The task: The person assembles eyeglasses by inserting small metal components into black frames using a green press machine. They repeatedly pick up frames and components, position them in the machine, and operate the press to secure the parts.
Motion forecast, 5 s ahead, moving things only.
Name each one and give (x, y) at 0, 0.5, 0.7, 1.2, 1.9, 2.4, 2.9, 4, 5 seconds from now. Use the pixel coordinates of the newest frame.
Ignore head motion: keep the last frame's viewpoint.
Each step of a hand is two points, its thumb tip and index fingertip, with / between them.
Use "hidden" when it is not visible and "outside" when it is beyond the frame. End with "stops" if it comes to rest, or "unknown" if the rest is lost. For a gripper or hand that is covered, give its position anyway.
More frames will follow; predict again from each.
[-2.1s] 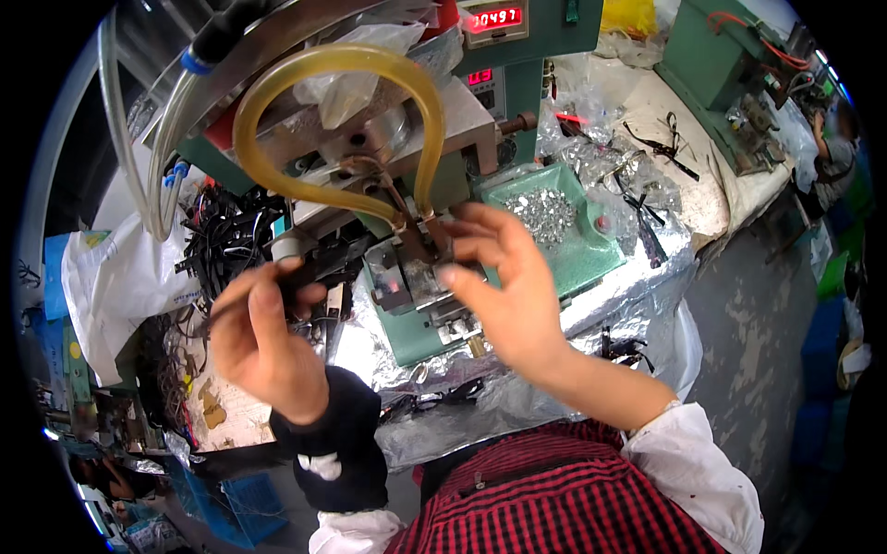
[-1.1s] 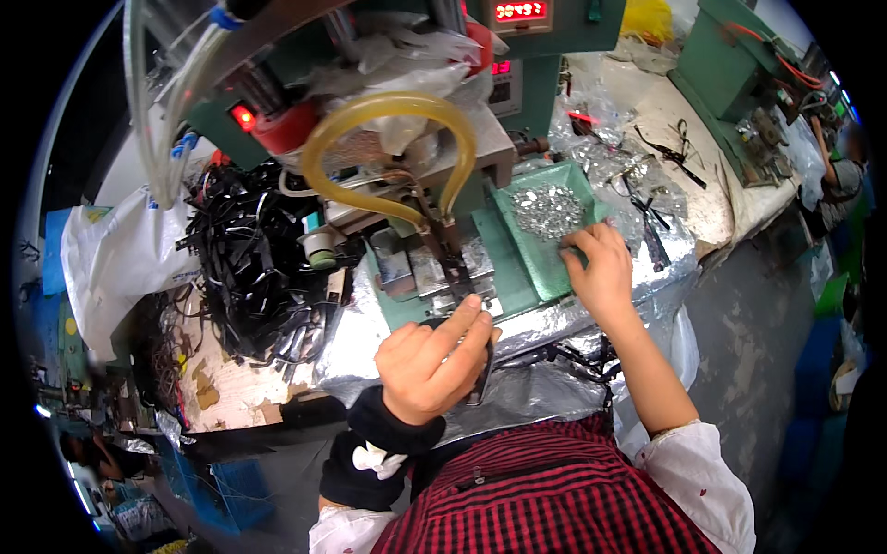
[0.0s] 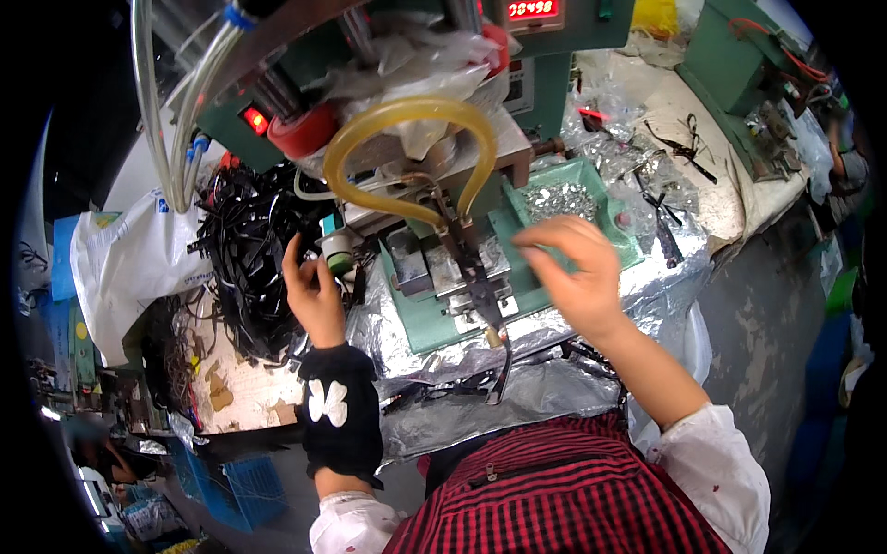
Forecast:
black eyeglass temple arm: (308, 256) (310, 316) (473, 300) (488, 302) (491, 313) (491, 313) (491, 313) hidden hidden
black eyeglass temple arm: hidden hidden hidden hidden (337, 266) (319, 285) (367, 308) (491, 311) (491, 311)
left hand: (323, 263)/(306, 246) (299, 321)/(314, 299) (476, 333)/(480, 320) (495, 316)/(505, 308) (331, 290)/(336, 279) (331, 282)/(325, 268) (378, 329)/(361, 318) (463, 387)/(465, 368) (345, 316)/(342, 304)
right hand: (533, 255)/(530, 242) (468, 265)/(481, 204) (536, 249)/(530, 214) (586, 244)/(585, 237) (574, 230)/(573, 224) (537, 249)/(531, 238) (471, 253)/(486, 201) (584, 243)/(592, 239) (495, 245)/(495, 227)

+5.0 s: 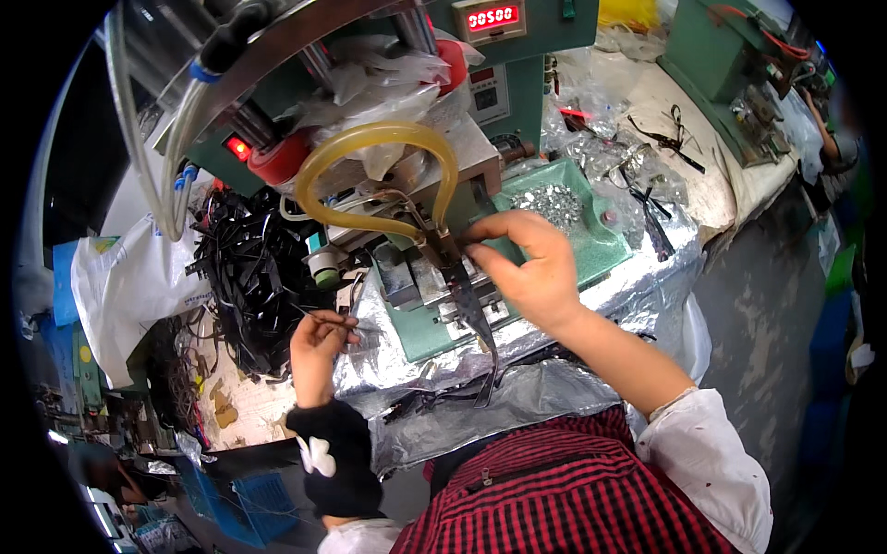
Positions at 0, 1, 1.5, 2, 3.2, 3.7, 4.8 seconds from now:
black eyeglass temple arm: (330, 321) (333, 273) (293, 278) (468, 299) (476, 313) (476, 313) hidden
left hand: (341, 329)/(338, 318) (292, 285)/(294, 275) (318, 268)/(313, 259) (480, 314)/(484, 310) (404, 237)/(347, 225) (319, 324)/(308, 315) (290, 283)/(303, 246)
right hand: (478, 251)/(477, 234) (448, 258)/(458, 215) (453, 260)/(462, 217) (584, 222)/(570, 209) (565, 240)/(562, 231) (469, 247)/(478, 208) (450, 262)/(467, 214)

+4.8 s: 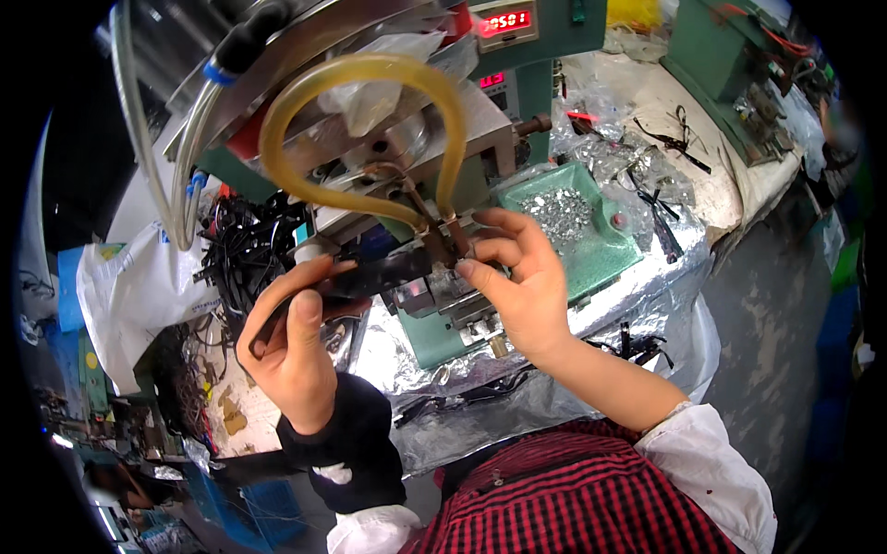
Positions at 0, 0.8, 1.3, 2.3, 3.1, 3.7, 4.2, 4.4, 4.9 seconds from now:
black eyeglass temple arm: (349, 283) (477, 309) (505, 302) (559, 279) hidden hidden hidden hidden hidden
black eyeglass temple arm: hidden hidden hidden hidden hidden (315, 285) (314, 273) (383, 333) (310, 293)
left hand: (305, 292)/(317, 254) (499, 346)/(511, 330) (494, 359)/(505, 336) (418, 264)/(371, 255) (403, 258)/(356, 250) (326, 286)/(323, 284) (288, 277)/(297, 259) (397, 328)/(389, 315) (331, 293)/(317, 279)
right hand: (464, 268)/(480, 220) (572, 241)/(565, 223) (574, 258)/(579, 250) (579, 242)/(577, 231) (585, 244)/(582, 235) (506, 261)/(503, 242) (461, 269)/(472, 205) (475, 309)/(473, 222) (466, 266)/(464, 208)

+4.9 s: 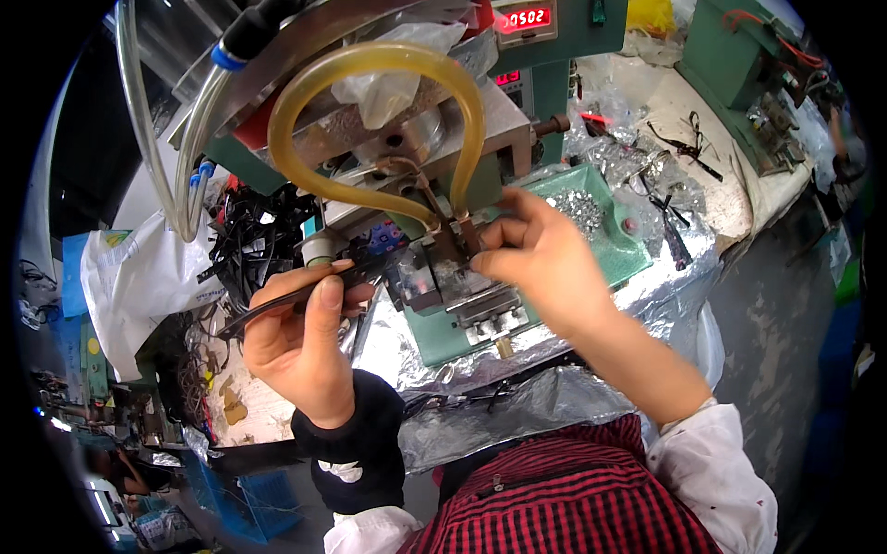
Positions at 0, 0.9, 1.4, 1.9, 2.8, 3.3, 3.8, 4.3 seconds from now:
black eyeglass temple arm: (316, 288) (490, 307) (515, 317) (515, 317) hidden hidden hidden hidden
black eyeglass temple arm: hidden hidden hidden hidden (324, 308) (493, 317) (494, 321) (480, 356)
left hand: (337, 288)/(324, 274) (488, 327)/(504, 318) (280, 365)/(271, 355) (342, 315)/(343, 310) (342, 302)/(333, 287) (498, 347)/(509, 337) (498, 342)/(509, 335) (424, 298)/(372, 271)
right hand: (476, 265)/(475, 206) (603, 241)/(600, 228) (586, 254)/(591, 250) (605, 257)/(608, 246) (480, 287)/(492, 219) (591, 252)/(575, 234) (599, 250)/(598, 233) (593, 245)/(596, 243)

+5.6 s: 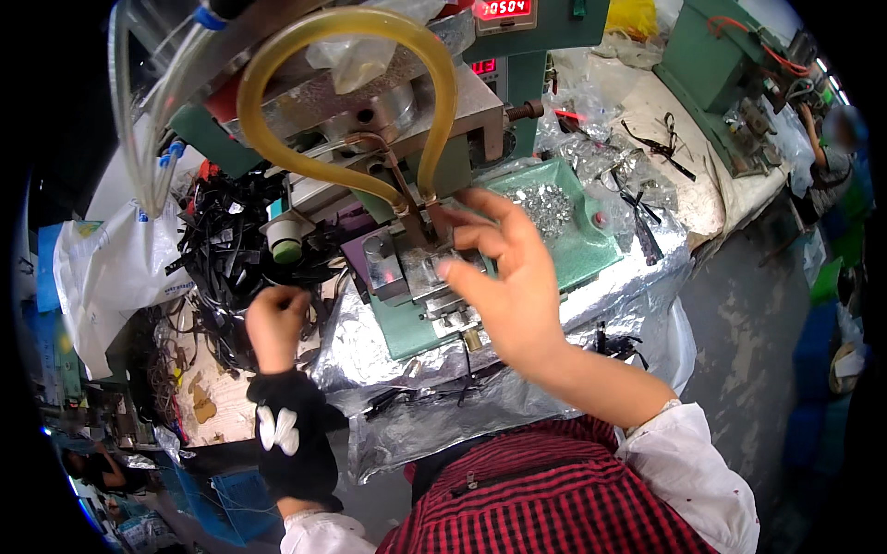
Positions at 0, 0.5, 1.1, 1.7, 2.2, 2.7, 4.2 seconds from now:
black eyeglass temple arm: (288, 298) (458, 301) (469, 315) (469, 315) (469, 315) hidden hidden
black eyeglass temple arm: hidden hidden hidden hidden (293, 287) (323, 277) (489, 306)
left hand: (295, 298)/(293, 297) (456, 330)/(478, 316) (459, 370)/(465, 352) (291, 336)/(288, 334) (306, 294)/(304, 291) (328, 299)/(320, 291) (316, 305)/(303, 313)
right hand: (444, 270)/(459, 201) (560, 242)/(553, 218) (560, 239)/(563, 235) (585, 242)/(581, 232) (468, 234)/(470, 210) (451, 299)/(459, 211) (543, 234)/(543, 225)

